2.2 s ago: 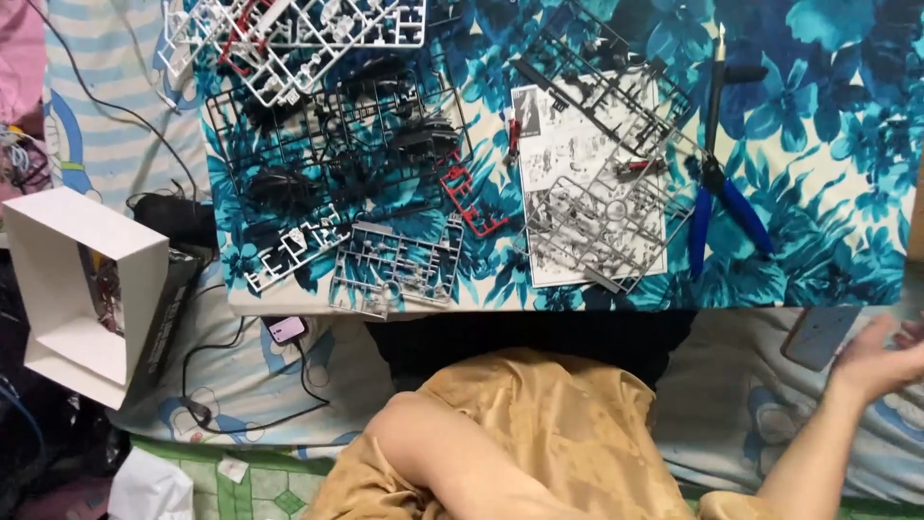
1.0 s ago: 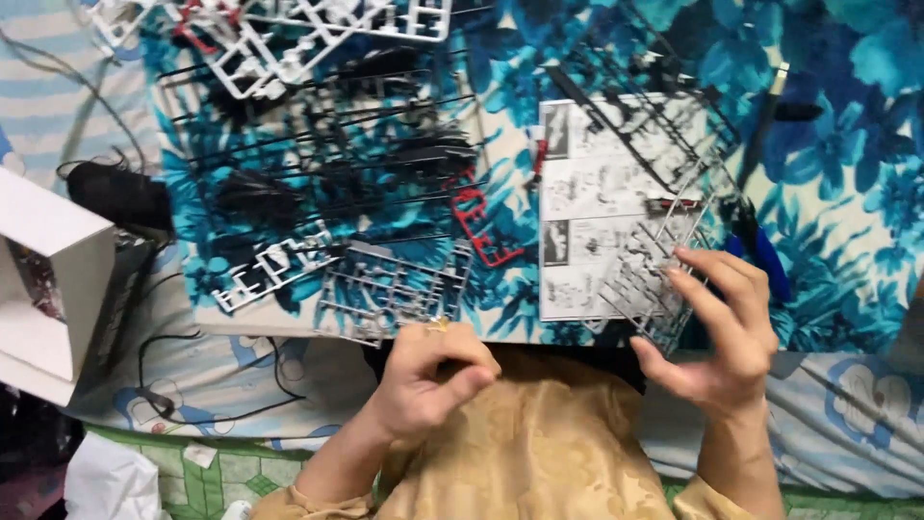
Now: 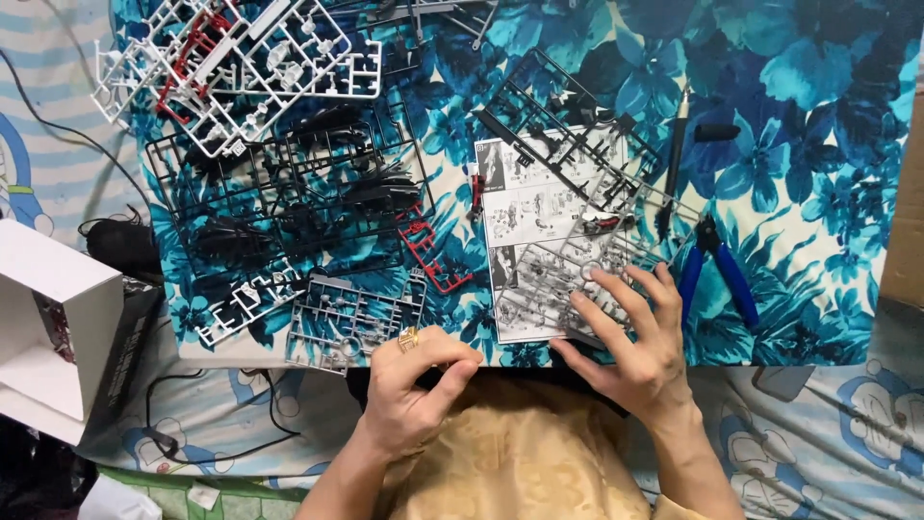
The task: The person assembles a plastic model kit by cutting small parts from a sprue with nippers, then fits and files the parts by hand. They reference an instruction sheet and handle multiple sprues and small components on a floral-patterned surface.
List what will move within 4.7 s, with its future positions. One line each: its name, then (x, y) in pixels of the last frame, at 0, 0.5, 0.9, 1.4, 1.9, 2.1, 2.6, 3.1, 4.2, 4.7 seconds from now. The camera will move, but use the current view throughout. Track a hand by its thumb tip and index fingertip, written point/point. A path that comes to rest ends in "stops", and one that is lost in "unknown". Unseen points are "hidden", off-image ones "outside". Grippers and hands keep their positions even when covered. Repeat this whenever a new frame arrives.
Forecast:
large grey sprue with a ring: (599, 264) (604, 268) (613, 266) (614, 259) (607, 264) (637, 260) (805, 213) (815, 167) (777, 217) (791, 213)
left hand: (471, 363)/(476, 364) (480, 345)/(484, 341) (482, 349)/(486, 340) (485, 397)/(496, 389) (497, 338)/(499, 315) (501, 329)/(506, 306) (496, 314)/(493, 290) (539, 283)/(539, 264) (473, 321)/(472, 309) (410, 322)/(408, 311)
right hand: (554, 335)/(573, 298) (586, 340)/(611, 304) (584, 329)/(603, 304) (575, 325)/(592, 299) (573, 325)/(594, 292) (600, 332)/(621, 305) (814, 313)/(862, 292) (862, 261)/(899, 252) (844, 308)/(886, 276) (858, 369)/(855, 282)

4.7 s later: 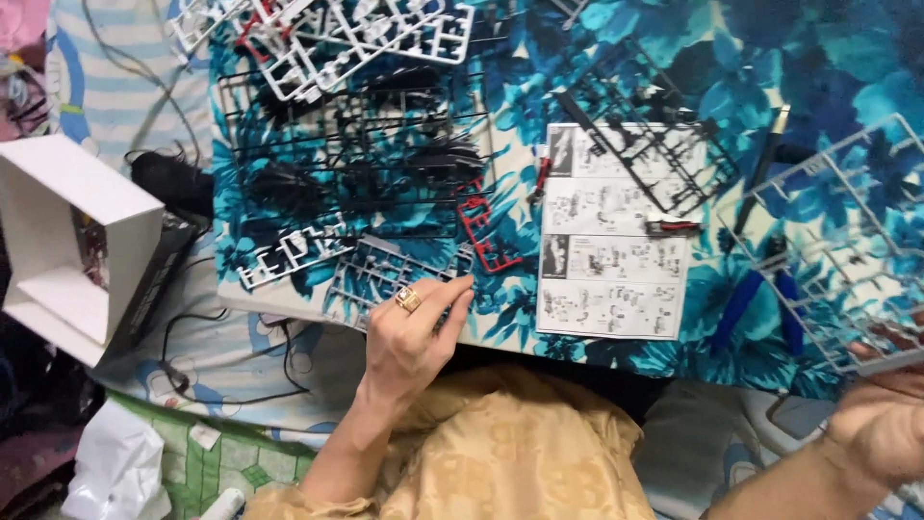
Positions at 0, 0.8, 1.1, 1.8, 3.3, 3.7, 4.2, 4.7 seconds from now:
large grey sprue with a ring: (859, 246) (854, 273) (874, 290) (804, 296) (649, 223) (700, 211) (729, 224) (714, 225)
blue-handled nippers: (765, 285) (765, 285) (765, 285) (765, 285) (790, 288) (753, 376) (664, 361) (666, 360)
left hand: (466, 291)/(465, 280) (523, 313)/(526, 300) (550, 307)/(555, 295) (555, 307)/(560, 291) (561, 329)/(599, 276) (592, 321)/(635, 271) (610, 327)/(629, 282) (615, 341)/(631, 283)
right hand: (915, 412)/(920, 325) outside outside (899, 348)/(901, 339) (753, 307)/(825, 268) (727, 386)/(721, 332) (644, 362)/(636, 319) (629, 351)/(637, 325)

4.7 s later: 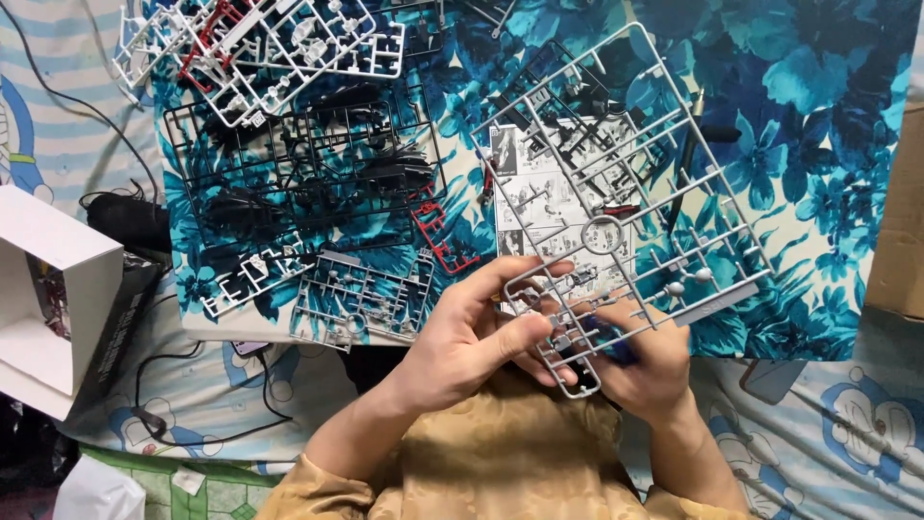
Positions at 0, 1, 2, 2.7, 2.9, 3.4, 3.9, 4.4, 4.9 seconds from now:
large grey sprue with a ring: (621, 207) (634, 200) (635, 206) (640, 207) (645, 208) (644, 214) (644, 211) (638, 210) (590, 187)
blue-handled nippers: (612, 339) (593, 346) (605, 344) (597, 345) (599, 347) (599, 347) (593, 343) (609, 332) (713, 295)
left hand: (546, 323)/(560, 269) (567, 342)/(564, 274) (567, 339)/(578, 271) (573, 354)/(580, 284) (572, 357)/(578, 286) (574, 356)/(581, 290) (576, 346)/(586, 282) (572, 343)/(573, 283) (560, 282)/(556, 236)
right hand: (578, 335)/(582, 310) (585, 364)/(566, 310) (581, 361)/(577, 329) (579, 359)/(567, 317) (581, 352)/(570, 318) (584, 363)/(566, 320) (579, 370)/(566, 316) (582, 339)/(580, 310) (682, 290)/(664, 276)

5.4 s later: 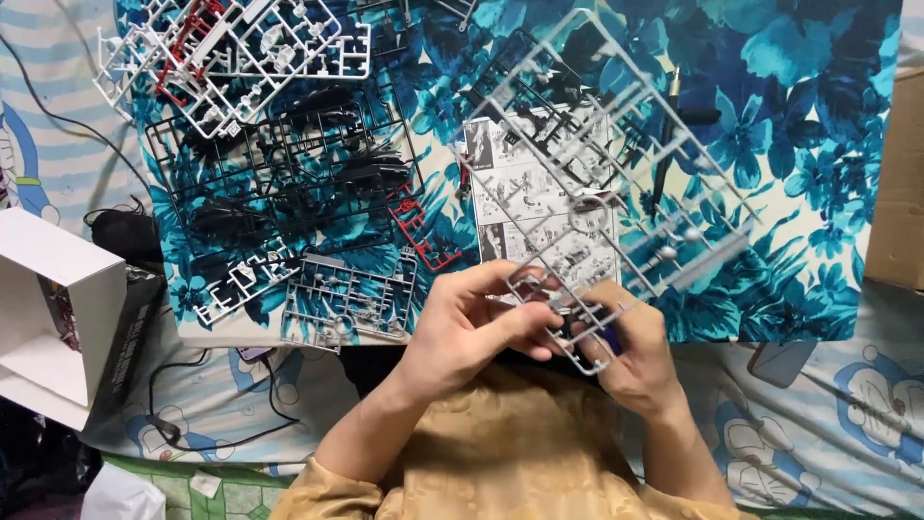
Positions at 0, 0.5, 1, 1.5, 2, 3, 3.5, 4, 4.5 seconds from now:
large grey sprue with a ring: (606, 188) (616, 208) (622, 208) (631, 216) (631, 219) (627, 220) (586, 217) (607, 219) (810, 161)
blue-handled nippers: (599, 329) (596, 336) (595, 338) (586, 334) (585, 327) (589, 331) (692, 293) (712, 288) (881, 262)
left hand: (543, 311)/(552, 281) (551, 328)/(562, 301) (551, 330)/(563, 306) (556, 340)/(566, 305) (555, 337)/(568, 301) (553, 340)/(563, 305) (540, 311)/(541, 292) (521, 286)/(555, 285) (514, 311)/(517, 303)
right hand: (575, 328)/(567, 307) (565, 336)/(557, 298) (558, 334)/(553, 307) (541, 340)/(540, 312) (551, 329)/(546, 305) (553, 340)/(552, 304) (702, 304)/(658, 259) (681, 281)/(684, 256) (873, 234)/(876, 213)

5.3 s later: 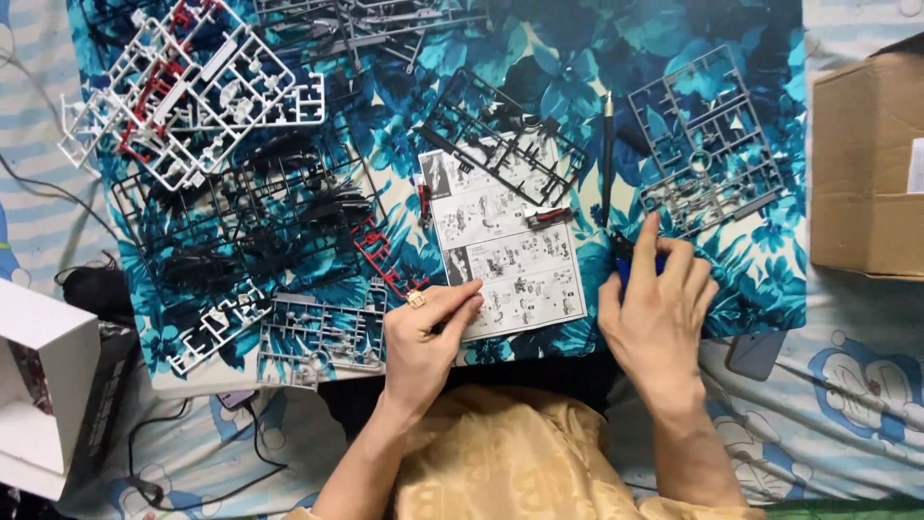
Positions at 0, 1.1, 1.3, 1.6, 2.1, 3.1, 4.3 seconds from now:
black hobby knife: (608, 159) (583, 267) (549, 304) (553, 331) (530, 353) (531, 360) (536, 367)
tiny grey plastic part: (478, 290) (473, 303) (488, 304) (487, 322) (480, 359) (493, 369) (501, 371)
left hand: (477, 299)/(482, 285) (475, 317)/(465, 300) (487, 315)/(477, 303) (487, 334)/(478, 323) (485, 380)/(467, 359) (487, 385)/(482, 365) (490, 384)/(487, 366)
right hand: (613, 284)/(650, 220) (590, 254)/(576, 236) (550, 318)/(554, 291) (551, 345)/(540, 315) (528, 362)/(522, 332) (533, 364)/(523, 339) (537, 365)/(528, 343)

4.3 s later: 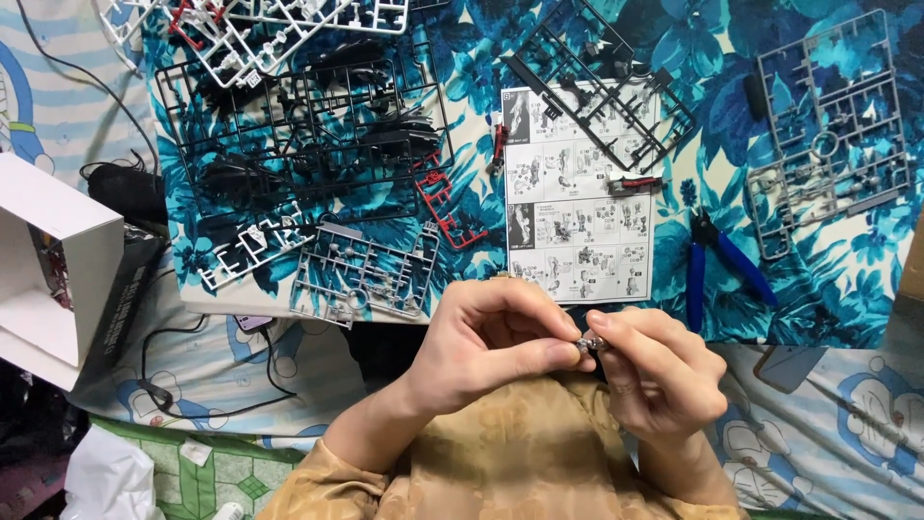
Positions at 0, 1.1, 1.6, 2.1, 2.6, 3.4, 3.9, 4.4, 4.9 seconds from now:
black hobby knife: (599, 345) (620, 346) (618, 345) (603, 342) (605, 344) (607, 350) (605, 342) (605, 336) (641, 304)
tiny grey plastic part: (583, 345) (615, 343) (617, 338) (601, 330) (597, 339) (588, 348) (584, 342) (591, 327) (592, 309)
left hand: (569, 358)/(567, 338) (583, 365)/(609, 347) (598, 354)/(611, 347) (571, 373)/(598, 341) (579, 350)/(583, 340) (576, 352)/(580, 339) (580, 353)/(580, 332) (584, 337)/(577, 320) (581, 324)/(582, 317)
right hand: (609, 344)/(602, 319) (622, 357)/(620, 322) (620, 359)/(613, 323) (611, 359)/(591, 328) (610, 352)/(603, 318) (617, 354)/(612, 326) (616, 349)/(610, 321) (611, 345)/(610, 311) (646, 308)/(631, 279)

